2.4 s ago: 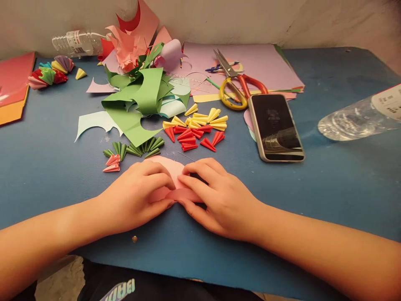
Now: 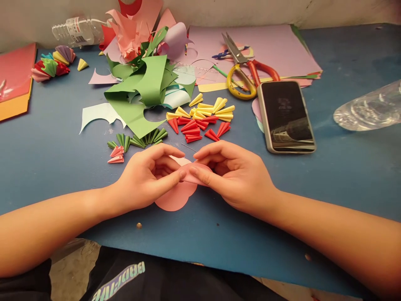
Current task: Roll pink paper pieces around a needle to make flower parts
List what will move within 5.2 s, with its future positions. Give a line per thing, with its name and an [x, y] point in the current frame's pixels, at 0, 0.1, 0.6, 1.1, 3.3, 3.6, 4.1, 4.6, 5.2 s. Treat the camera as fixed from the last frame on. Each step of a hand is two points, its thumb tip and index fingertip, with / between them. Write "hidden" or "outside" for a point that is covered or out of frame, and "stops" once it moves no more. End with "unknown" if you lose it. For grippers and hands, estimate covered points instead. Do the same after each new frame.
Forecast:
pink paper circle: [191, 174] [191, 175] [191, 175] [190, 180] [191, 181] [191, 177] [182, 181] [186, 177] [182, 180]
left hand: [194, 180]/[185, 161] [194, 181]/[184, 161] [192, 175]/[188, 171] [189, 181]/[189, 173] [185, 179]/[182, 178] [183, 175]/[176, 172] [184, 180]/[181, 180] [181, 181]/[184, 177] [182, 182]/[186, 161]
right hand: [185, 175]/[194, 162] [184, 176]/[194, 163] [184, 177]/[192, 166] [187, 175]/[189, 176] [293, 123]/[310, 123] [232, 174]/[236, 167] [186, 179]/[186, 180] [191, 181]/[193, 181] [190, 181]/[193, 190]

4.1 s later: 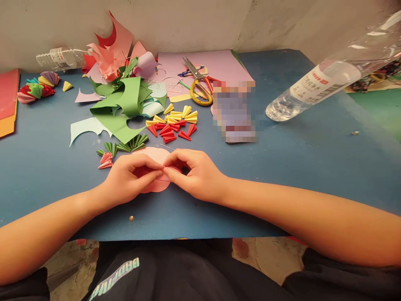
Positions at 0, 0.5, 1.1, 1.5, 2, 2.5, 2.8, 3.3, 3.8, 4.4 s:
pink paper circle: [163, 174] [165, 170] [162, 172] [162, 172] [165, 172] [171, 171] [169, 174] [169, 177] [167, 170] [167, 170]
left hand: [164, 172]/[163, 173] [163, 175]/[165, 171] [163, 174]/[163, 157] [164, 168]/[159, 153] [163, 172]/[168, 175] [164, 179]/[167, 181] [165, 176]/[168, 176] [164, 179]/[168, 180] [160, 173]/[165, 175] [158, 171]/[165, 173]
right hand: [166, 172]/[166, 172] [169, 173]/[170, 171] [168, 172]/[171, 178] [168, 171]/[176, 177] [171, 173]/[173, 174] [175, 175]/[173, 178] [171, 174]/[173, 178] [171, 175]/[174, 181] [168, 173]/[165, 169] [171, 170]/[166, 167]

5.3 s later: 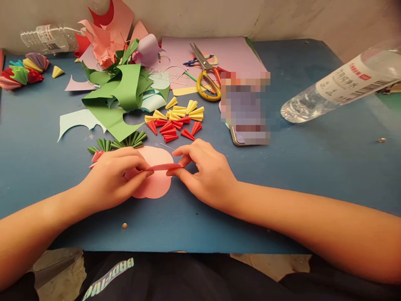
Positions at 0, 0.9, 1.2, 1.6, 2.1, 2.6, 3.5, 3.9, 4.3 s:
pink paper circle: [162, 167] [160, 162] [158, 174] [161, 173] [165, 161] [165, 163] [165, 157] [158, 167] [166, 172]
left hand: [145, 169]/[147, 173] [148, 167]/[140, 173] [150, 178]/[149, 179] [154, 181]/[162, 167] [160, 181]/[167, 149] [155, 173]/[166, 152] [157, 162]/[150, 158] [150, 164]/[146, 154] [158, 178]/[160, 184]
right hand: [171, 166]/[174, 158] [167, 169]/[181, 174] [163, 182]/[177, 183] [163, 186]/[168, 172] [169, 172]/[174, 150] [169, 169]/[177, 152] [177, 169]/[174, 161] [169, 175]/[169, 169] [167, 178]/[177, 176]

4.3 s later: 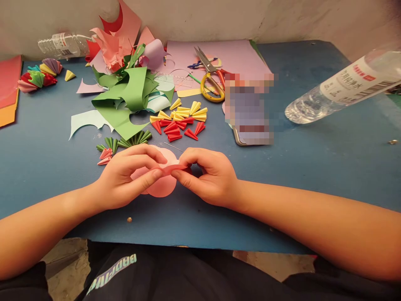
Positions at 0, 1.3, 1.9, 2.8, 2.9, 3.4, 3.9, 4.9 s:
pink paper circle: [169, 168] [152, 154] [157, 160] [158, 170] [159, 171] [159, 172] [157, 173] [155, 171]
left hand: [162, 174]/[164, 179] [154, 160]/[156, 150] [154, 163]/[159, 147] [160, 164]/[159, 155] [160, 165]/[160, 156] [160, 166]/[161, 158] [156, 166]/[159, 163] [155, 163]/[158, 159]
right hand: [171, 174]/[180, 172] [161, 156]/[155, 141] [160, 165]/[159, 171] [156, 161]/[160, 163] [155, 162]/[161, 163] [155, 161]/[163, 165] [155, 161]/[164, 167] [159, 161]/[161, 165]

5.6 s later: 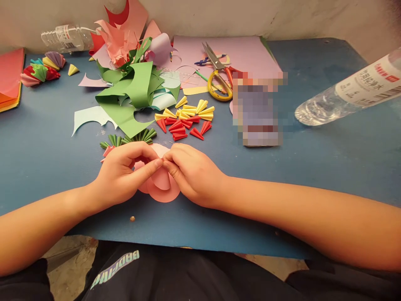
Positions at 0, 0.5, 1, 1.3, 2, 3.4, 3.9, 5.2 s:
pink paper circle: [160, 174] [160, 173] [162, 174] [157, 166] [159, 160] [167, 151] [161, 156] [168, 157]
left hand: [162, 162]/[158, 168] [163, 161]/[157, 167] [158, 158]/[154, 165] [156, 153]/[150, 160] [162, 153]/[151, 152] [163, 161]/[163, 148] [159, 149]/[160, 152] [160, 158]/[156, 154]
right hand: [164, 163]/[166, 171] [164, 166]/[164, 173] [160, 163]/[173, 175] [162, 166]/[169, 174] [164, 159]/[173, 170] [168, 159]/[167, 129] [166, 164]/[159, 149] [162, 168]/[163, 153]

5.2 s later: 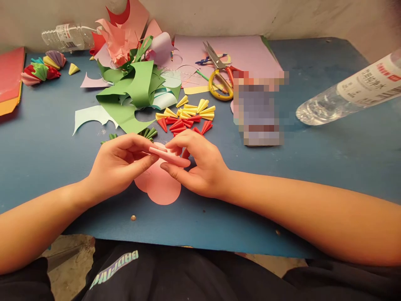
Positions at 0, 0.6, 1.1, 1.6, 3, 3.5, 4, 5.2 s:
pink paper circle: [169, 156] [172, 151] [157, 152] [156, 150] [162, 158] [162, 159] [156, 147] [149, 156]
left hand: [161, 158]/[157, 153] [164, 165]/[167, 161] [163, 161]/[159, 135] [164, 159]/[169, 158] [164, 161]/[160, 146] [164, 165]/[161, 143] [165, 159]/[153, 142] [164, 162]/[151, 156]
right hand: [163, 167]/[165, 152] [175, 156]/[172, 144] [158, 175]/[168, 160] [168, 165]/[170, 147] [160, 169]/[172, 166] [161, 163]/[172, 168] [162, 167]/[169, 167] [164, 160]/[168, 163]

